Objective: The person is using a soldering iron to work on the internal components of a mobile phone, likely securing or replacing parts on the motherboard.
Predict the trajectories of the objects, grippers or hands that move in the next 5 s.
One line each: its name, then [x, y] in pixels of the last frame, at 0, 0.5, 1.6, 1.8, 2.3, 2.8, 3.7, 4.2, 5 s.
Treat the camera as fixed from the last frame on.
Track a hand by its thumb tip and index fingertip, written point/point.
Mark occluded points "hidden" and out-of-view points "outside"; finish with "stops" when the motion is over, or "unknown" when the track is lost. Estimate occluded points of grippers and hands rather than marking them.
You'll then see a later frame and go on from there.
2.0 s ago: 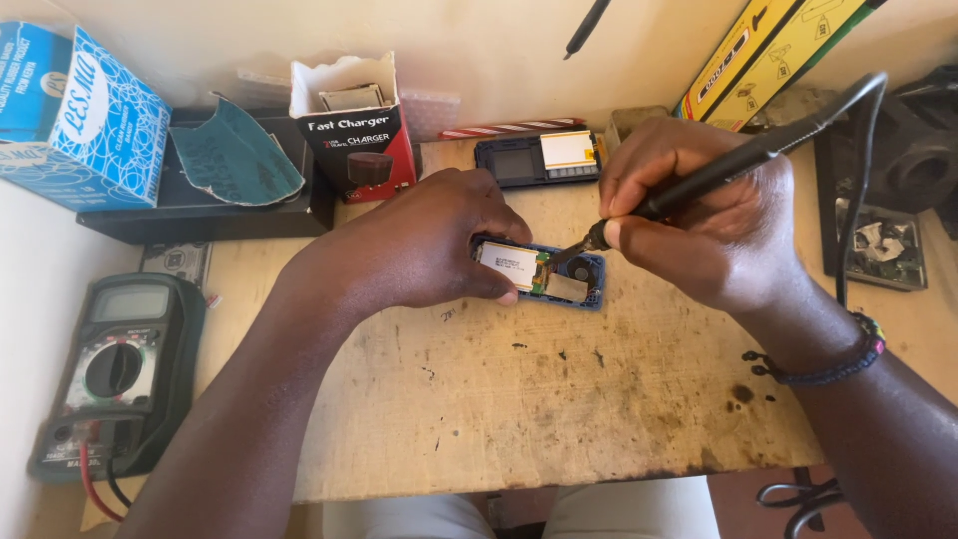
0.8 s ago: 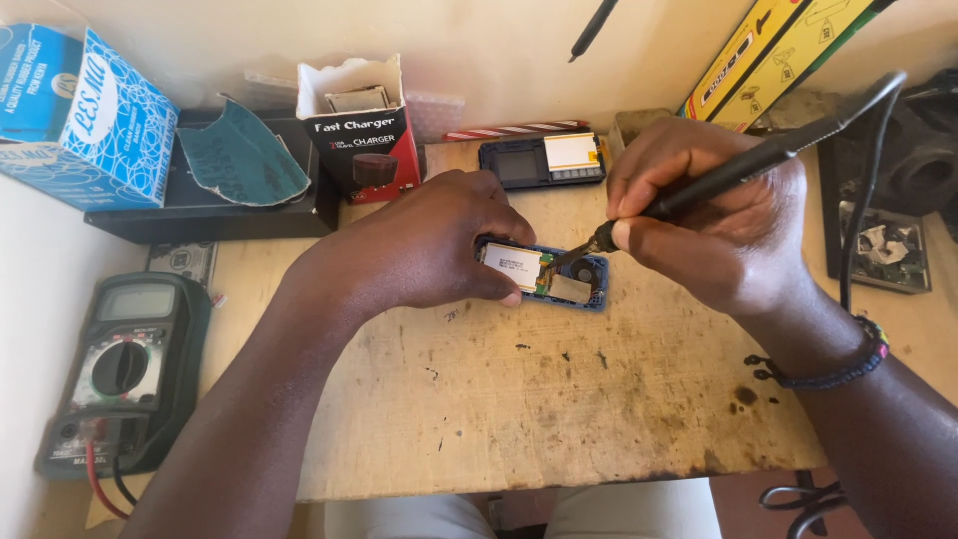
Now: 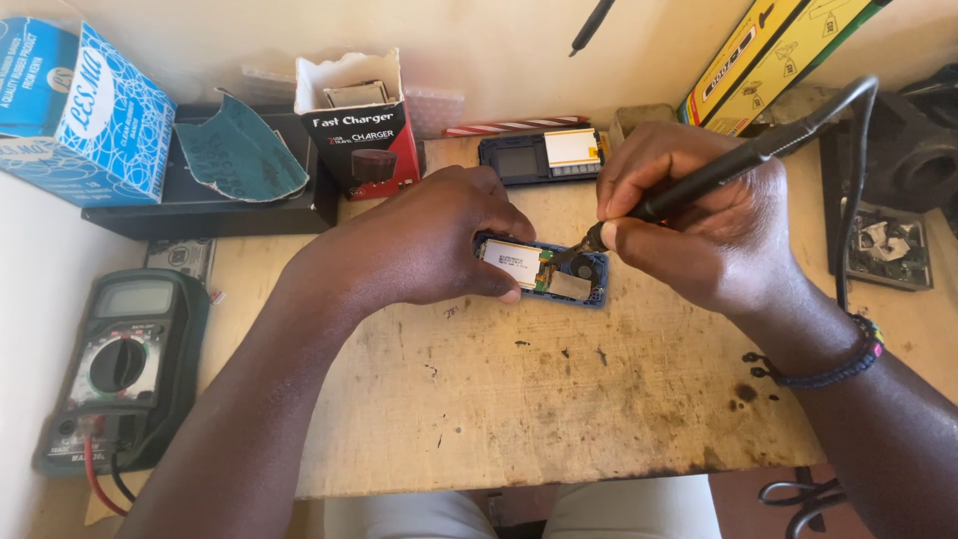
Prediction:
black soldering iron: [698, 184] [697, 182] [703, 177] [705, 176] [705, 175] [707, 175] [706, 168] [730, 160] [705, 173]
right hand: [599, 220]/[621, 218] [598, 220]/[623, 218] [605, 212]/[627, 215] [610, 214]/[629, 212] [608, 210]/[629, 212] [611, 211]/[631, 213] [608, 209]/[632, 205] [626, 204]/[647, 204] [609, 210]/[630, 209]

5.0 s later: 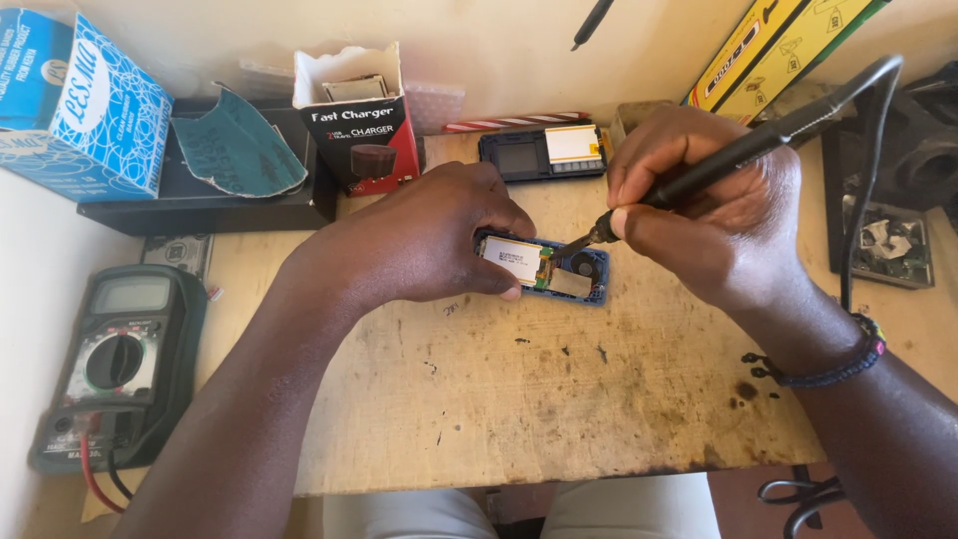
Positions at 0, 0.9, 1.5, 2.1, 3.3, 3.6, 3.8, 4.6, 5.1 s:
black soldering iron: [709, 169] [702, 171] [744, 151] [758, 101] [809, 57] [785, 82] [784, 84] [787, 73] [776, 110]
teal-backed sandpaper piece: [237, 147] [237, 147] [237, 147] hidden [503, 132] [521, 138] [514, 122] [508, 122] outside
left hand: [514, 296]/[535, 250] [514, 295]/[534, 247] [515, 296]/[532, 249] [457, 92]/[418, 137] [517, 164]/[483, 184] [516, 159]/[468, 174] [507, 147]/[501, 147] [479, 152]/[448, 146] [114, 50]/[55, 55]
right hand: [612, 206]/[634, 206] [609, 208]/[626, 208] [634, 190]/[668, 187] [701, 125]/[718, 115] [755, 50]/[806, 47] [690, 95]/[754, 81] [686, 104]/[734, 79] [691, 71]/[741, 66] [661, 144]/[711, 131]

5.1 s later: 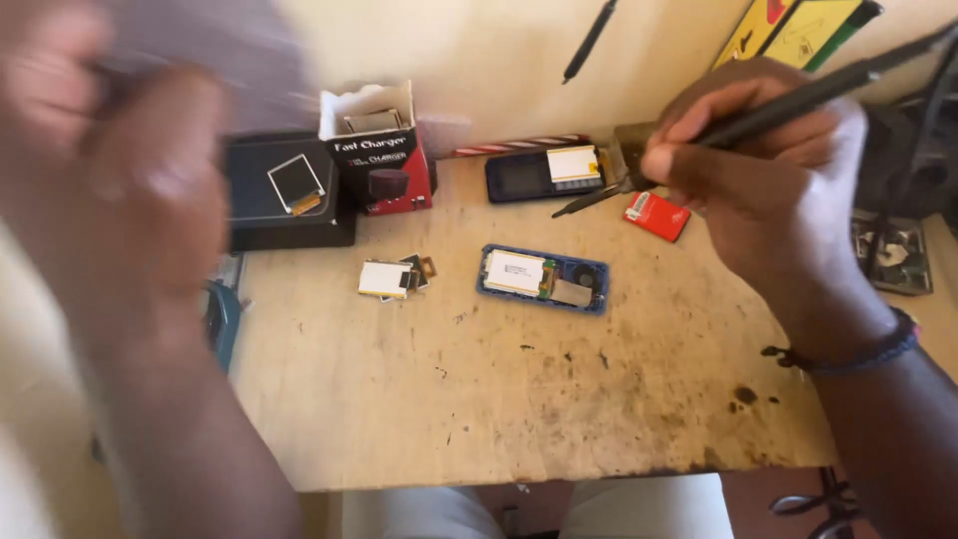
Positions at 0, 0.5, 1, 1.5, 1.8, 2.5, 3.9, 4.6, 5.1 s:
black soldering iron: [742, 127] [713, 149] [702, 163] [681, 185] [680, 187] [671, 191] [681, 182] stops
teal-backed sandpaper piece: [202, 60] [254, 106] [414, 223] stops
left hand: [184, 98]/[142, 104] [325, 131]/[296, 193] [547, 317]/[555, 254] [540, 329]/[542, 264] stops
right hand: [644, 160]/[687, 147] [609, 200]/[647, 191] [596, 212]/[637, 208] [577, 237]/[615, 230] [579, 235]/[614, 233] [571, 234]/[604, 240] [577, 224]/[611, 231] stops

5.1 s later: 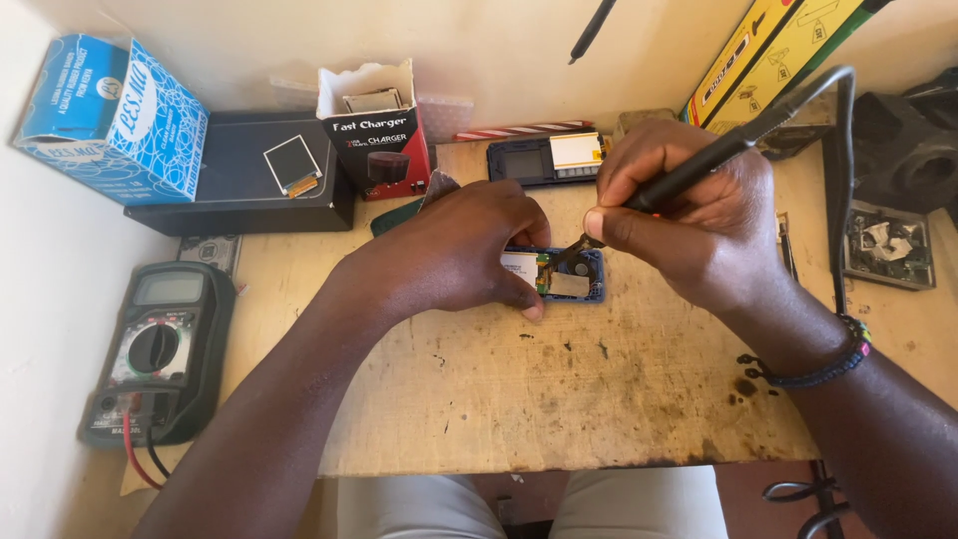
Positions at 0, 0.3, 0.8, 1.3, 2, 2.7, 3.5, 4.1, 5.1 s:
black soldering iron: [689, 172] [689, 170] [692, 167] [680, 171] [692, 165] [705, 161] [684, 177] stops

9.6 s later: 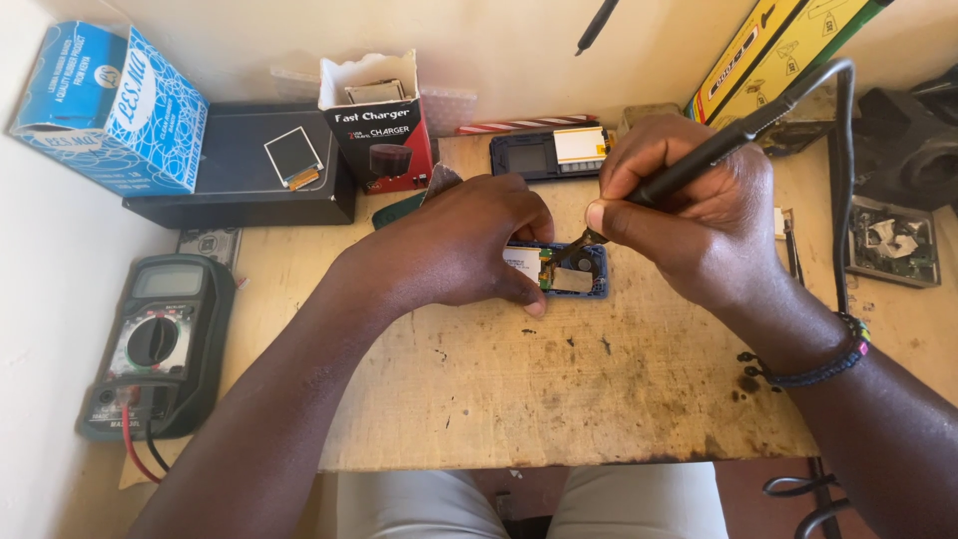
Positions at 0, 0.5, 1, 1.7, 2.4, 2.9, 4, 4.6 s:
black soldering iron: [690, 166] [693, 166] [696, 167] [705, 161] [700, 165] [700, 163] [729, 148] [854, 54]
left hand: [539, 314]/[544, 247] [539, 314]/[544, 248] [539, 313]/[544, 248] [539, 311]/[542, 250] [539, 313]/[543, 247] [538, 314]/[543, 247] [540, 315]/[542, 250] [574, 295]/[560, 233]
right hand: [583, 204]/[618, 210] [585, 205]/[620, 211] [585, 202]/[620, 213] [590, 195]/[626, 208] [588, 197]/[621, 210] [587, 196]/[622, 211] [618, 180]/[645, 188] [751, 67]/[782, 68]

